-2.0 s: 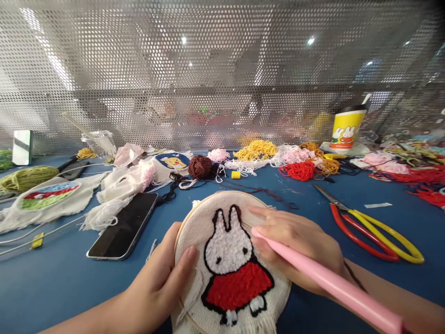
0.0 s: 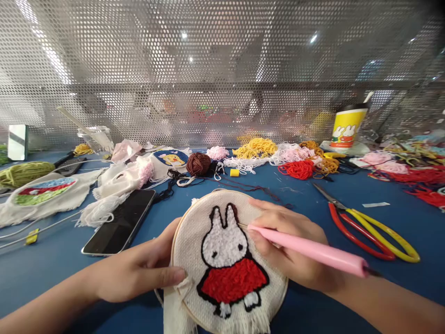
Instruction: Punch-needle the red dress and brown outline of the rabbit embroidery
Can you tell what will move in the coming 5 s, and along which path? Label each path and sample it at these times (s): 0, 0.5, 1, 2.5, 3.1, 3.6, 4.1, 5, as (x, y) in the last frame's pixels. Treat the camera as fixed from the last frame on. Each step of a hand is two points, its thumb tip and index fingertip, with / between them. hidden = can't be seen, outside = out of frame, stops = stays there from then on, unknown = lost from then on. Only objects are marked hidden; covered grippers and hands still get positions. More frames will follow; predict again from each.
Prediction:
embroidery hoop with rabbit design: (230, 261) (229, 263) (230, 259) (227, 262) (221, 260) stops
pink punch needle: (305, 247) (284, 276) (348, 244) (328, 250) (300, 285) (297, 270) (318, 263) (346, 261)
left hand: (187, 272)/(202, 214) (186, 278)/(199, 212) (189, 266)/(201, 212) (186, 270)/(196, 211) (182, 266)/(193, 208) (183, 259)/(191, 207) (183, 269)/(192, 208) (183, 253)/(191, 204)
right hand: (255, 232)/(256, 243) (247, 239)/(241, 237) (271, 230)/(275, 239) (258, 234)/(265, 246) (245, 253)/(253, 258) (247, 240)/(250, 250) (251, 238)/(256, 243) (262, 233)/(268, 243)

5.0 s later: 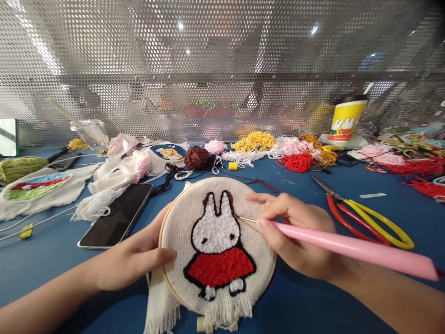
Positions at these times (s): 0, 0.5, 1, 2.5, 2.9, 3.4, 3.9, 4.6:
embroidery hoop with rabbit design: (218, 248) (215, 249) (218, 248) (217, 233) (221, 192) stops
pink punch needle: (344, 245) (316, 271) (331, 224) (269, 241) (265, 216) (304, 217) (314, 220) (276, 231)
left hand: (179, 243)/(188, 195) (179, 255)/(186, 196) (174, 247)/(185, 193) (180, 228)/(188, 188) (201, 214)/(189, 177) (197, 216)/(191, 181) (195, 216)/(188, 180) (195, 222)/(185, 180)
right hand: (259, 221)/(265, 230) (241, 238)/(248, 242) (260, 233)/(256, 225) (238, 219)/(233, 218) (249, 195)/(236, 193) (254, 200)/(254, 197) (261, 201)/(260, 201) (245, 204)/(244, 207)

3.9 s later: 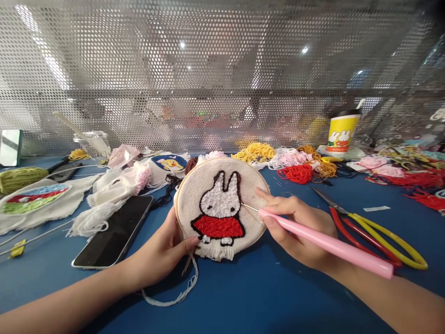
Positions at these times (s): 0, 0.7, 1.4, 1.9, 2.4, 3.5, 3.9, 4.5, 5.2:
embroidery hoop with rabbit design: (222, 207) (221, 207) (223, 207) (224, 207) (226, 206) (232, 202) (232, 200) (224, 201) (224, 202)
pink punch needle: (323, 241) (284, 252) (264, 232) (264, 234) (267, 239) (269, 241) (266, 240) (278, 231) (318, 227)
left hand: (198, 233)/(190, 194) (197, 240)/(188, 194) (200, 234)/(195, 200) (217, 257)/(218, 252) (216, 255)/(218, 253) (220, 239)/(197, 234) (223, 237)/(209, 212) (220, 242)/(222, 223) (219, 246)/(219, 215)
right hand: (266, 218)/(265, 219) (250, 222)/(249, 225) (243, 211)/(242, 211) (245, 213)/(241, 211) (245, 212)/(243, 211) (250, 215)/(248, 214) (250, 213)/(249, 215) (253, 213)/(249, 210) (269, 210)/(271, 217)

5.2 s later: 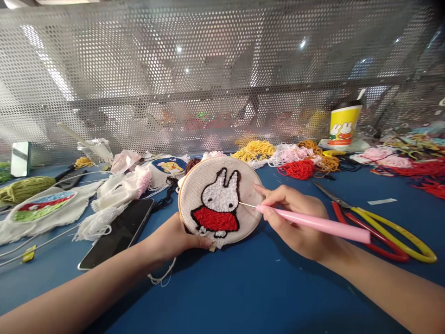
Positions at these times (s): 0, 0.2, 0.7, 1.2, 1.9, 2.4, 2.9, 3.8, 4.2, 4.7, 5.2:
pink punch needle: (311, 223) (312, 222) (294, 230) (281, 237) (293, 229) (311, 228) (301, 233) (270, 237) (314, 220) (295, 226) (273, 240)
right hand: (263, 207)/(266, 214) (264, 208)/(266, 215) (254, 212)/(261, 221) (251, 219)/(250, 221) (255, 213)/(258, 218) (262, 214)/(268, 221) (260, 214)/(263, 223) (246, 220)/(242, 222) (262, 214)/(268, 221) (254, 215)/(260, 224) (247, 222)/(241, 225)

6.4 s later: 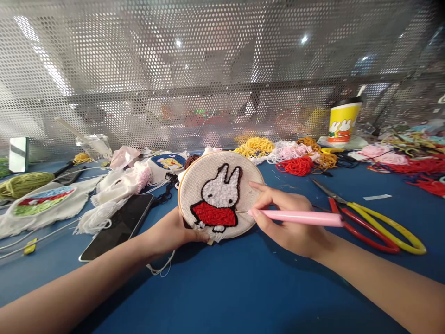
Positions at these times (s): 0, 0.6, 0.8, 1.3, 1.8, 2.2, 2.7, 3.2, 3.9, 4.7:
pink punch needle: (295, 216) (292, 214) (282, 219) (262, 234) (286, 212) (300, 213) (286, 220) (276, 215) (271, 216) (290, 206)
right hand: (254, 209)/(259, 218) (252, 208)/(257, 217) (248, 212)/(254, 220) (242, 220)/(233, 219) (249, 210)/(252, 215) (257, 210)/(262, 217) (251, 214)/(256, 222) (247, 213)/(251, 222) (242, 216)/(245, 223) (252, 210)/(256, 216)

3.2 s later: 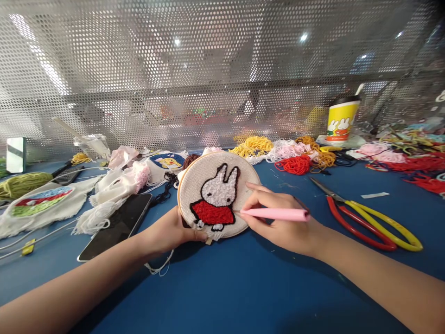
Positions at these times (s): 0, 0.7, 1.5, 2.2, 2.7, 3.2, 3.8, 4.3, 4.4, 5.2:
pink punch needle: (274, 213) (269, 214) (288, 204) (276, 222) (268, 219) (262, 233) (294, 214) (276, 220) (275, 224) (278, 216)
right hand: (246, 212)/(249, 220) (240, 215)/(244, 221) (250, 209)/(254, 214) (242, 216)/(252, 227) (246, 218)/(244, 224) (241, 221)/(239, 225) (254, 214)/(257, 220) (244, 217)/(251, 225) (245, 218)/(250, 224) (245, 217)/(251, 221)

